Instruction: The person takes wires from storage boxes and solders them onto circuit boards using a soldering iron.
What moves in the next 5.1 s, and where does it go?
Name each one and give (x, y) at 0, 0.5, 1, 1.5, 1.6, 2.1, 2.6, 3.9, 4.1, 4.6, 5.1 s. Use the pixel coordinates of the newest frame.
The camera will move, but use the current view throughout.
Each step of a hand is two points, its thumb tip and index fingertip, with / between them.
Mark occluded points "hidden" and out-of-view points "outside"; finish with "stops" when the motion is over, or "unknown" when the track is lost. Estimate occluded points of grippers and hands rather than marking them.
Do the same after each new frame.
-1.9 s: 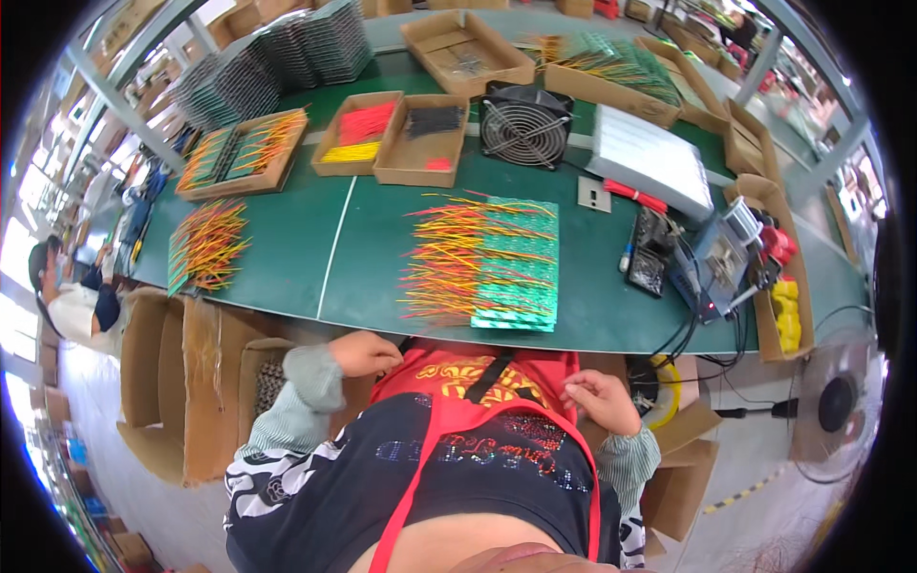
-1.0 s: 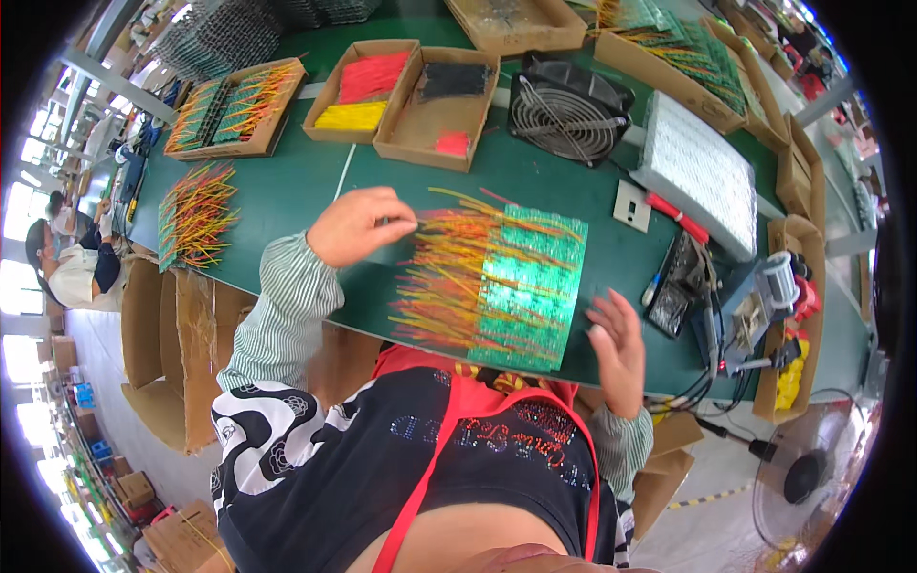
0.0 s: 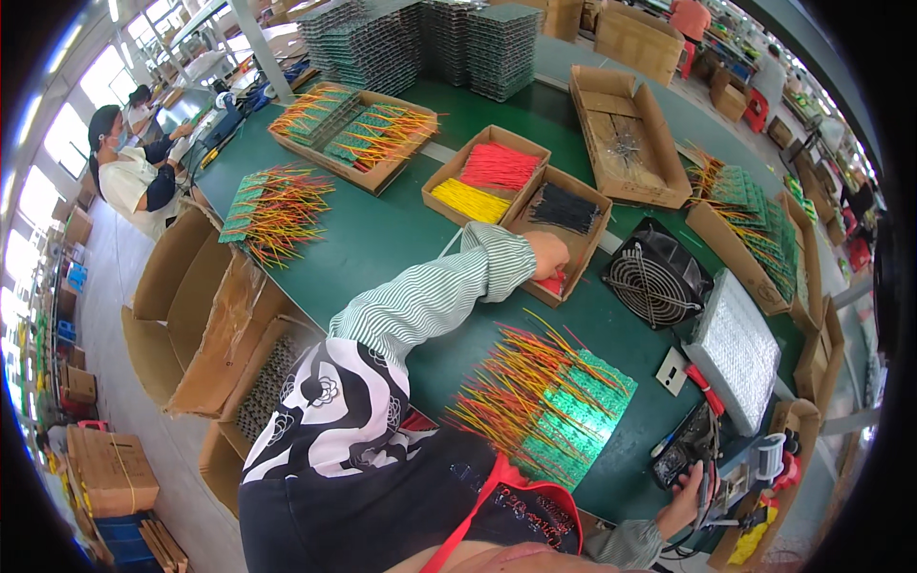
gray soldering iron: (708, 476) (709, 492) (682, 514) (666, 491) (665, 487) (655, 471) (620, 444) (622, 450) (621, 452) (612, 438) (618, 443)
bunch of short red wires: (555, 278) (560, 276) (557, 249) (560, 246) (562, 245) (588, 362) (580, 467) (565, 360) stops
left hand: (551, 281)/(551, 272) (558, 280)/(555, 272) (556, 258)/(553, 255) (558, 254)/(556, 252) (559, 253)/(556, 252) (584, 367)/(587, 360) (575, 468)/(578, 464) (571, 374)/(566, 366) stops
right hand: (702, 468)/(709, 465) (706, 483)/(706, 484) (677, 514)/(684, 511) (663, 493)/(671, 491) (663, 491)/(671, 489) (654, 470)/(666, 465) (609, 447)/(631, 439) (618, 449)/(628, 446) (618, 449)/(629, 446) (608, 436)/(618, 433) (616, 442)/(626, 438)

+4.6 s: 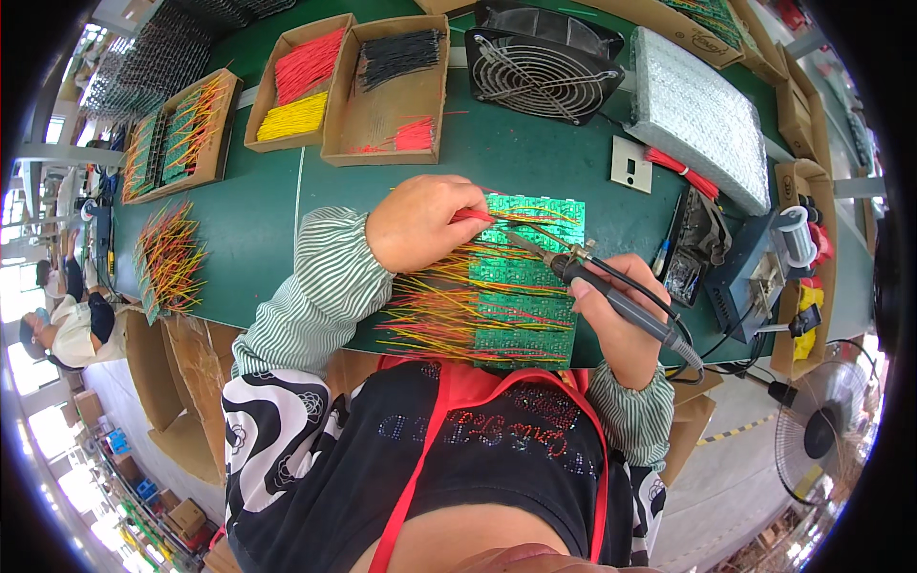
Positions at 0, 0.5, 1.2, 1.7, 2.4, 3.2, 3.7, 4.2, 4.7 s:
gray soldering iron: (587, 279) (599, 283) (612, 288) (612, 285) (636, 295) (647, 300) (661, 305) (651, 301) (649, 296)
bunch of short red wires: (474, 216) (476, 215) (502, 216) (504, 219) (530, 220) (531, 221) (540, 194) (553, 221) (553, 222)
left hand: (484, 226)/(474, 218) (484, 225)/(474, 220) (510, 228)/(500, 218) (510, 227)/(502, 219) (535, 229)/(526, 222) (534, 230)/(527, 225) (539, 203)/(535, 194) (556, 233)/(548, 222) (555, 231)/(548, 223)
right hand: (575, 285)/(588, 275) (589, 290)/(602, 278) (603, 292)/(613, 283) (605, 290)/(614, 281) (628, 298)/(638, 289) (635, 302)/(646, 293) (652, 310)/(660, 302) (641, 303)/(649, 296) (641, 300)/(651, 292)

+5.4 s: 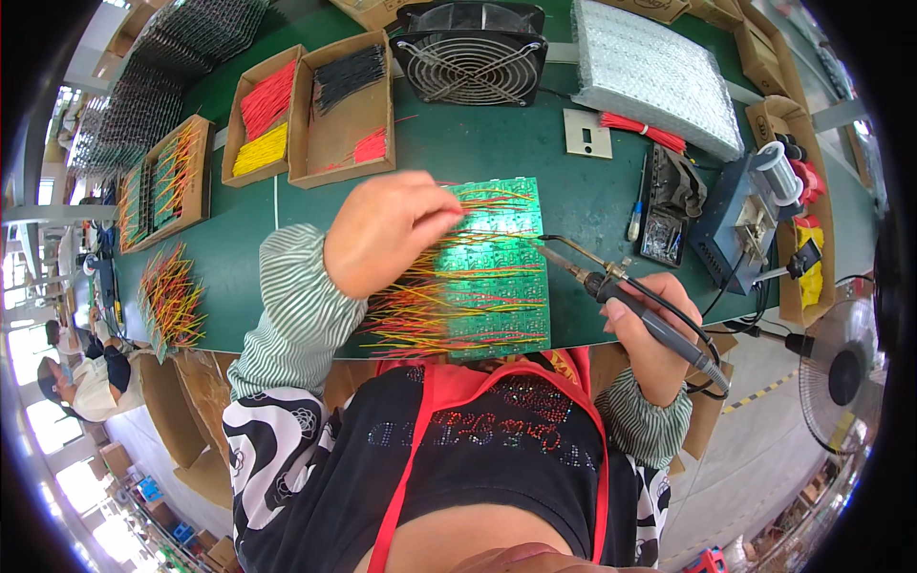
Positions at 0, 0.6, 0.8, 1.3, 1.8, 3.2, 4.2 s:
gray soldering iron: (620, 298) (552, 295) (551, 290) (573, 299) (568, 299) (584, 300) (590, 300)
bunch of short red wires: (453, 211) (435, 245) (434, 246) (429, 241) (438, 250) (464, 246) (465, 245)
left hand: (457, 220)/(451, 215) (441, 254)/(433, 246) (442, 255)/(435, 250) (436, 248)/(428, 245) (440, 255)/(434, 247) (462, 252)/(456, 243) (465, 250)/(457, 243)
right hand: (609, 305)/(622, 293) (539, 303)/(553, 290) (538, 299)/(552, 286) (563, 307)/(577, 295) (556, 308)/(571, 297) (572, 304)/(588, 295) (582, 305)/(596, 297)

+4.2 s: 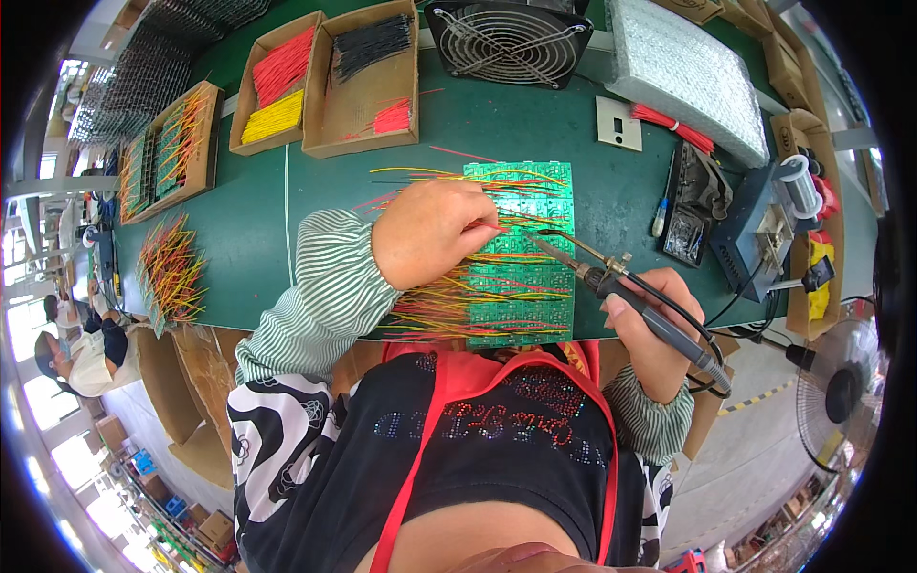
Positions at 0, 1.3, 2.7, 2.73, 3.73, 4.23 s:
gray soldering iron: (618, 294) (642, 296) (662, 307) (662, 305) (587, 320) (578, 316)
bunch of short red wires: (491, 226) (518, 221) (545, 227) (543, 225) (462, 262) (461, 262)
left hand: (491, 231)/(483, 224) (513, 231)/(509, 221) (539, 233)/(530, 226) (539, 233)/(529, 225) (472, 268)/(461, 262) (470, 271)/(459, 265)
right hand: (609, 298)/(623, 291) (634, 301)/(645, 294) (653, 310)/(664, 299) (655, 310)/(666, 300) (577, 330)/(592, 318) (569, 326)/(584, 314)

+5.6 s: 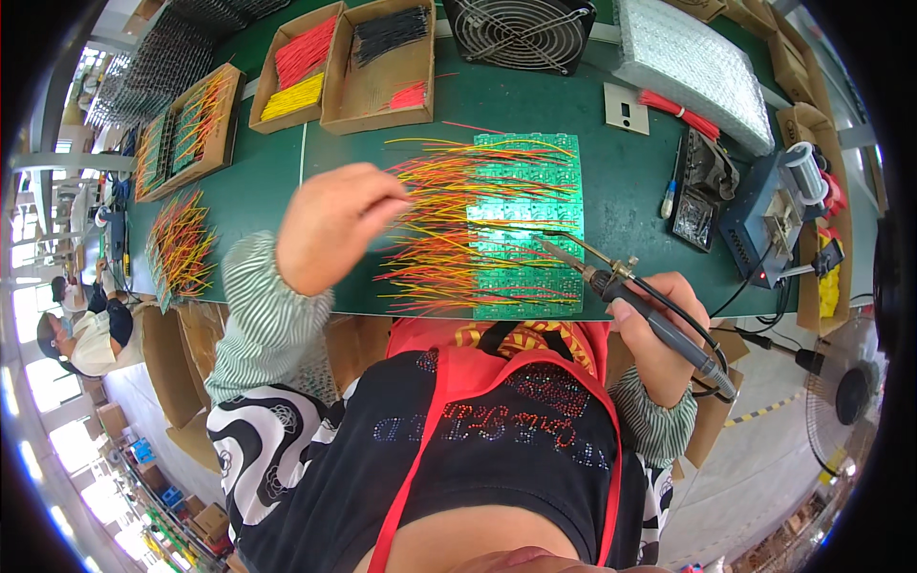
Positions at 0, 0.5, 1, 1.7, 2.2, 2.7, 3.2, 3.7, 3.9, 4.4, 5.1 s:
gray soldering iron: (625, 297) (613, 293) (618, 291) (635, 299) (633, 293) (653, 304) (652, 300) (665, 310) (661, 319) (594, 325) (601, 319)
bunch of short red wires: (398, 199) (502, 231) (501, 231) (528, 230) (529, 227) (540, 218) (559, 233) (558, 232) (509, 218) (474, 269) (472, 269)
left hand: (396, 206)/(392, 201) (503, 238)/(493, 232) (504, 240)/(493, 233) (527, 239)/(520, 230) (528, 238)/(519, 230) (540, 226)/(532, 216) (555, 239)/(544, 232) (555, 239)/(544, 233) (511, 227)/(505, 219) (473, 275)/(469, 266) (476, 275)/(468, 270)
right hand: (614, 303)/(629, 294) (600, 301)/(616, 292) (605, 300)/(620, 289) (627, 305)/(640, 295) (623, 300)/(637, 291) (644, 313)/(657, 303) (642, 305)/(654, 296) (656, 319)/(668, 307) (651, 327)/(666, 317) (582, 338)/(598, 323) (589, 328)/(604, 315)

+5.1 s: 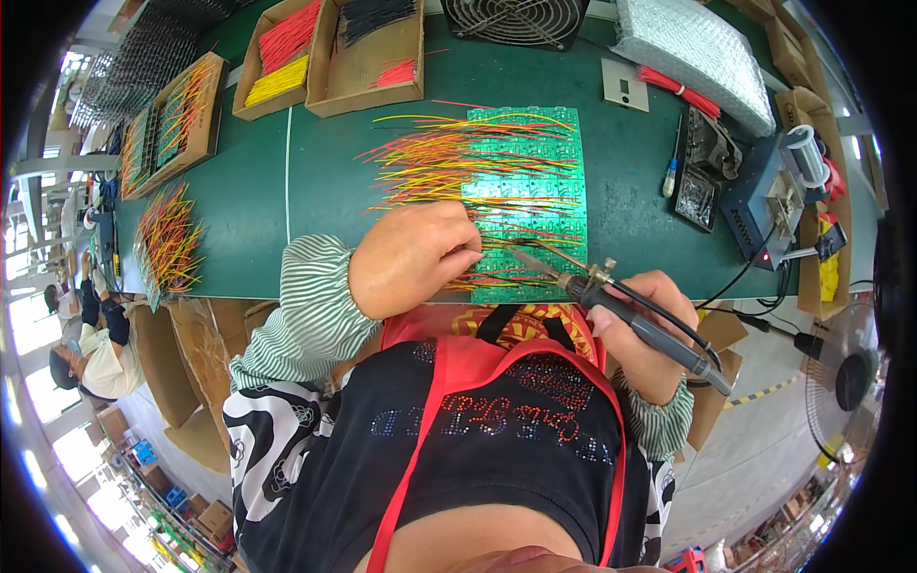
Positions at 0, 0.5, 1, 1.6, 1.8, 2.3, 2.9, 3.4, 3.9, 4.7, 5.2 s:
gray soldering iron: (608, 302) (653, 287) (659, 271) (661, 259) (658, 266) (656, 280) (656, 295) (653, 293) (652, 312) (616, 302) (635, 307)
bunch of short red wires: hidden hidden (396, 77) (396, 56) (388, 47) (357, 124) (352, 146) (357, 153) (460, 222) (489, 247) (490, 247)
left hand: (474, 258)/(465, 252) (422, 240)/(416, 232) (393, 66)/(384, 62) (394, 60)/(391, 56) (390, 52)/(389, 53) (360, 130)/(360, 125) (351, 145)/(350, 142) (356, 155)/(352, 154) (443, 223)/(441, 212) (500, 257)/(487, 251) (499, 258)/(488, 250)
right hand: (596, 312)/(611, 298) (641, 297)/(654, 283) (649, 281)/(662, 264) (652, 267)/(665, 251) (653, 276)/(663, 260) (649, 292)/(664, 275) (643, 305)/(660, 288) (644, 306)/(659, 286) (640, 322)/(658, 305) (609, 314)/(625, 300) (626, 319)/(640, 303)

